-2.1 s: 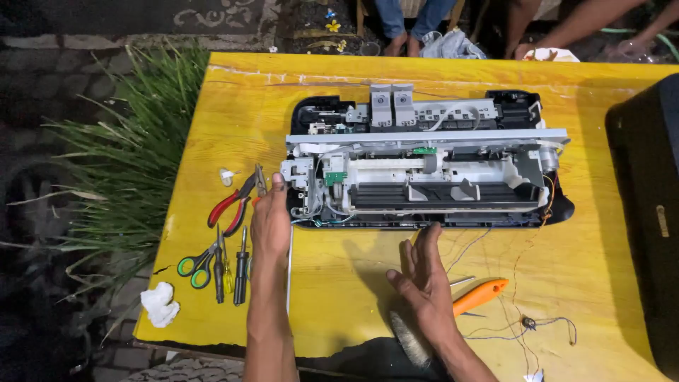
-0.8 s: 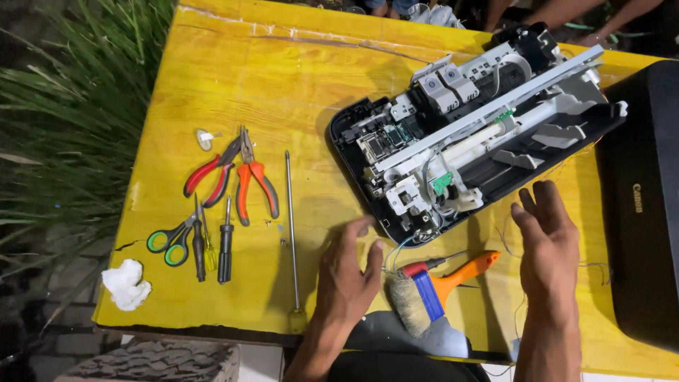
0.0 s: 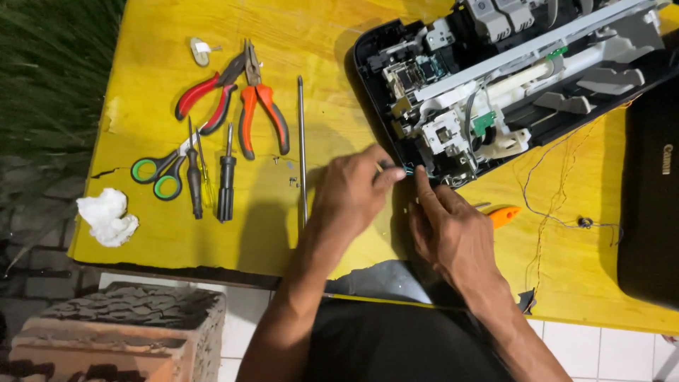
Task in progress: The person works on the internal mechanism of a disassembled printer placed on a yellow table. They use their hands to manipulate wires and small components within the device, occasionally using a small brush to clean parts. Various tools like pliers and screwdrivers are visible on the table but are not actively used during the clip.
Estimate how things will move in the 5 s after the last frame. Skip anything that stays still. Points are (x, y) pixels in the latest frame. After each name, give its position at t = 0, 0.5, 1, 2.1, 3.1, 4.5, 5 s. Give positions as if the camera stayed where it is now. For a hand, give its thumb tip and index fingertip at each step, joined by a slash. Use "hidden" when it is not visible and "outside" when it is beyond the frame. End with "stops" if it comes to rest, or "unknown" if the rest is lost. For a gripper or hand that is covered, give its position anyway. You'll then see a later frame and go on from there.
blue and white wire with connector: (404, 170) (384, 158) (390, 139) (429, 207) (452, 208) (437, 201) (456, 225)
left hand: (397, 175)/(388, 169) (369, 163)/(372, 127) (374, 155)/(370, 115) (378, 242)/(404, 221) (429, 212)/(435, 197) (425, 214)/(427, 202) (436, 219)/(437, 205)
right hand: (418, 208)/(417, 171) (409, 211)/(417, 167) (415, 214)/(423, 172) (430, 228)/(421, 242) (452, 215)/(443, 224) (427, 218)/(435, 199) (443, 225)/(444, 221)

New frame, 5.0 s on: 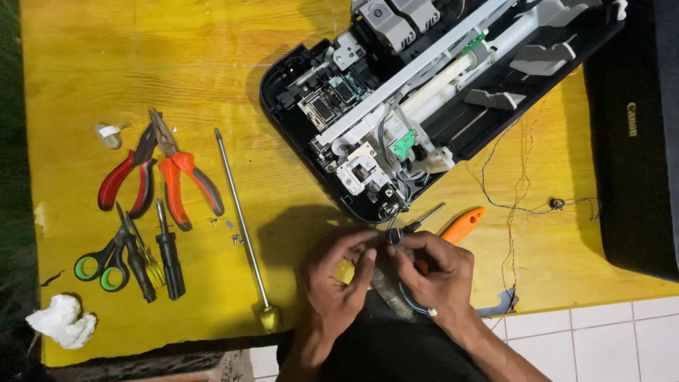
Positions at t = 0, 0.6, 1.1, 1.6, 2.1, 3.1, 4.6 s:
blue and white wire with connector: (397, 255) (385, 257) (376, 278) (358, 222) (359, 210) (355, 208) (374, 202)
left hand: (375, 253)/(376, 236) (377, 249)/(377, 224) (368, 256)/(372, 238) (354, 241)/(355, 220) (351, 215)/(348, 210) (349, 217)/(339, 210) (364, 214)/(361, 215)
right hand: (390, 251)/(392, 245) (385, 256)/(380, 243) (373, 267)/(372, 252) (402, 240)/(400, 216) (391, 237)/(392, 215) (393, 227)/(390, 215) (381, 245)/(371, 213)

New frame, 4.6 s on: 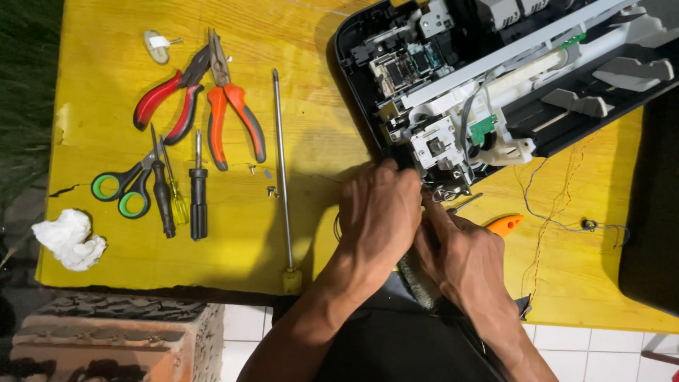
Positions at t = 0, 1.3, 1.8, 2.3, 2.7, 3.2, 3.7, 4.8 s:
blue and white wire with connector: (426, 188) (407, 178) (401, 180) (413, 181) (416, 182) (420, 183) (424, 184) (412, 205)
left hand: (415, 198)/(407, 199) (412, 175)/(405, 172) (401, 193)/(396, 168) (413, 187)/(405, 192) (422, 207)/(411, 188) (429, 216)/(405, 211) (426, 225)/(402, 233) (402, 227)/(400, 202)
right hand: (422, 233)/(419, 199) (416, 226)/(425, 198) (417, 227)/(425, 198) (415, 225)/(423, 205) (417, 237)/(424, 196) (445, 230)/(439, 225) (431, 236)/(428, 199) (423, 245)/(418, 232)

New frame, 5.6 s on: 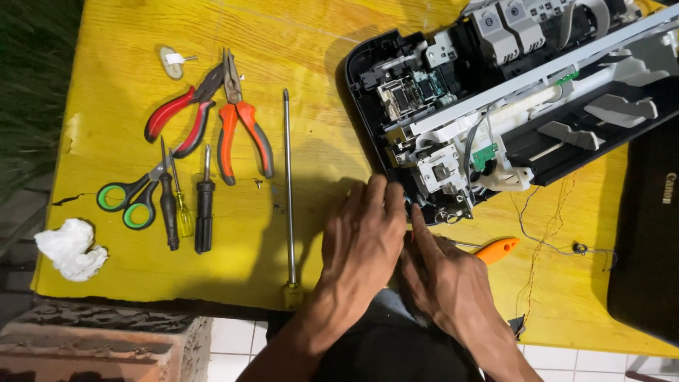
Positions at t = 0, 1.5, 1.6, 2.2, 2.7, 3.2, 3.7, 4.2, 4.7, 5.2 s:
blue and white wire with connector: (407, 202) (393, 171) (391, 173) (388, 190) (402, 192) (403, 184) (410, 179) (398, 176) (396, 171) (405, 174)
left hand: (387, 208)/(389, 203) (393, 178)/(386, 158) (392, 174)/(389, 159) (374, 179)/(373, 155) (392, 186)/(394, 170) (390, 182)/(389, 172) (401, 180)/(406, 175) (394, 180)/(393, 182) (388, 175)/(388, 179) (399, 174)/(403, 174)
right hand: (402, 259)/(414, 206) (401, 234)/(414, 193) (401, 234)/(413, 195) (402, 251)/(416, 198) (404, 248)/(419, 197) (410, 243)/(424, 198) (399, 248)/(405, 195) (397, 247)/(414, 190) (406, 239)/(414, 192) (399, 239)/(411, 192)

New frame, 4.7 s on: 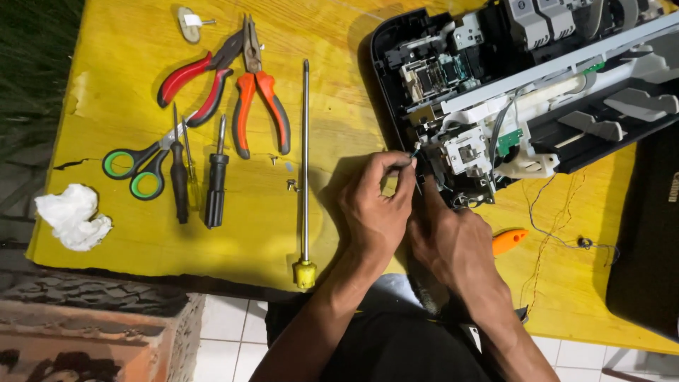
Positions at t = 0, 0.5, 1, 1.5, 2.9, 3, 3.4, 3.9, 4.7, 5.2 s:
disassembled printer: (541, 89) (541, 89) (541, 89) (541, 89) (541, 89) (541, 89) (541, 92) (543, 72) (541, 79) (533, 81)
left hand: (406, 159)/(407, 162) (418, 158)/(423, 158) (409, 166)/(419, 156) (431, 166)/(424, 160) (422, 161)/(423, 157) (421, 153)/(426, 152) (434, 153)/(424, 160) (458, 159)/(453, 153) (462, 148)/(462, 150) (456, 148)/(450, 154)
right hand: (415, 227)/(425, 181) (409, 226)/(422, 180) (416, 226)/(427, 206) (418, 225)/(433, 220) (418, 226)/(422, 183) (437, 220)/(433, 203) (526, 173)/(570, 136) (563, 148)/(589, 103) (499, 161)/(554, 145) (505, 164)/(514, 163)

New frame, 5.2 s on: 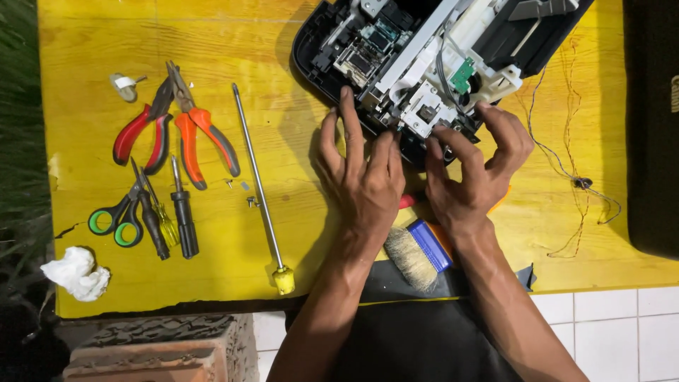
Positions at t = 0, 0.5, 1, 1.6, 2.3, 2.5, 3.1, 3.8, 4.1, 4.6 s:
left hand: (391, 128)/(388, 135) (388, 121)/(391, 123) (392, 119)/(391, 126) (396, 120)/(390, 132) (393, 122)/(396, 121) (395, 122)/(397, 117) (395, 120)/(392, 128) (398, 118)/(394, 129) (396, 117)/(393, 130) (378, 112)/(385, 135)
right hand: (437, 132)/(442, 129) (414, 127)/(416, 136) (407, 119)/(432, 132) (407, 119)/(438, 140) (404, 123)/(409, 127) (406, 120)/(408, 127) (439, 130)/(467, 139) stops

